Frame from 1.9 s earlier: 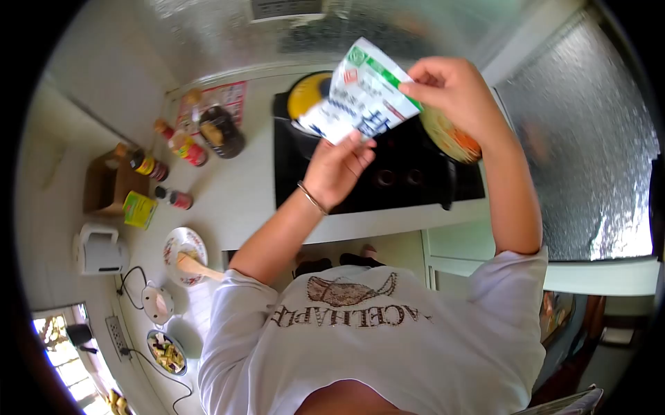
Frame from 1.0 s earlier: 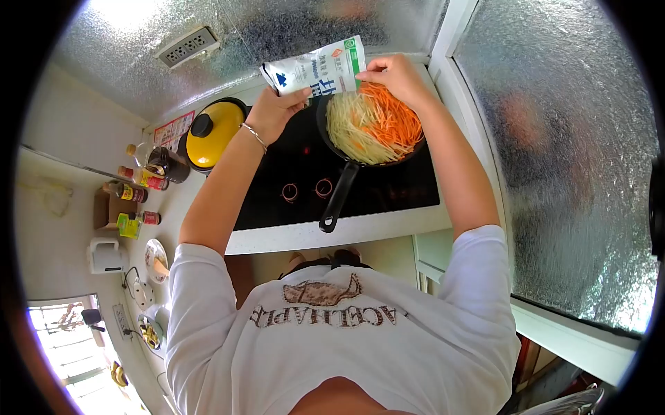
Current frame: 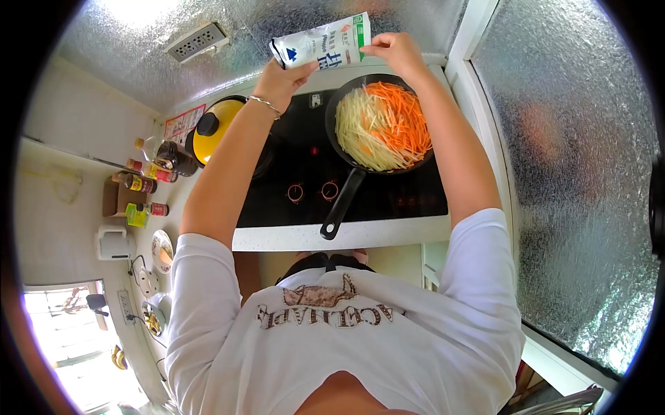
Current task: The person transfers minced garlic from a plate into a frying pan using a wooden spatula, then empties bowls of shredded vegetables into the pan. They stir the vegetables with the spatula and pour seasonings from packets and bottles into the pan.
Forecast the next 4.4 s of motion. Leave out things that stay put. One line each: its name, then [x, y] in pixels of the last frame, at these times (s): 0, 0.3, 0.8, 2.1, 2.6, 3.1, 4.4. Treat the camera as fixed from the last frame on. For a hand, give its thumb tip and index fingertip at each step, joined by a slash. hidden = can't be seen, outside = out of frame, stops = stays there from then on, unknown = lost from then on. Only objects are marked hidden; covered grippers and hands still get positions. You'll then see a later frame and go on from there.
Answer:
white and green salt packet: [323, 45] [339, 40] [329, 38] [322, 53] [351, 58] [317, 54] [337, 54]
left hand: [316, 65]/[307, 58] [329, 59]/[322, 50] [323, 61]/[317, 52] [315, 76]/[308, 67] [340, 76]/[334, 65] [308, 76]/[301, 69] [327, 78]/[321, 72]
right hand: [361, 53]/[370, 52] [375, 49]/[383, 48] [368, 47]/[378, 47] [361, 63]/[368, 62] [390, 69]/[398, 71] [355, 60]/[364, 61] [374, 59]/[382, 58]

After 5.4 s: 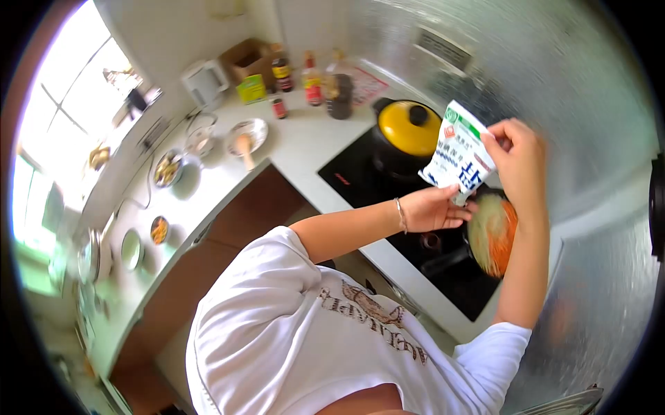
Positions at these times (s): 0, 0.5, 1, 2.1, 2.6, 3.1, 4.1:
white and green salt packet: [458, 153] [274, 73] [245, 91] stops
clear bottle with red and yellow label: [312, 83] [312, 83] [312, 83] [309, 78] [317, 80] [427, 185] [431, 233]
copper-colored bottle cap: [309, 55] [309, 55] [309, 55] [303, 52] [304, 25] [492, 196] [567, 272]
left hand: [455, 183]/[472, 193] [254, 99]/[259, 99] [236, 90]/[239, 93] [243, 80]/[242, 75] [301, 83]/[298, 56] [413, 199]/[430, 161] [426, 252]/[457, 235]
right hand: [489, 135]/[495, 139] [272, 55]/[276, 53] [242, 78]/[245, 78] [301, 53]/[309, 51] [295, 31]/[312, 24] [488, 202]/[498, 189] [557, 282]/[566, 263]

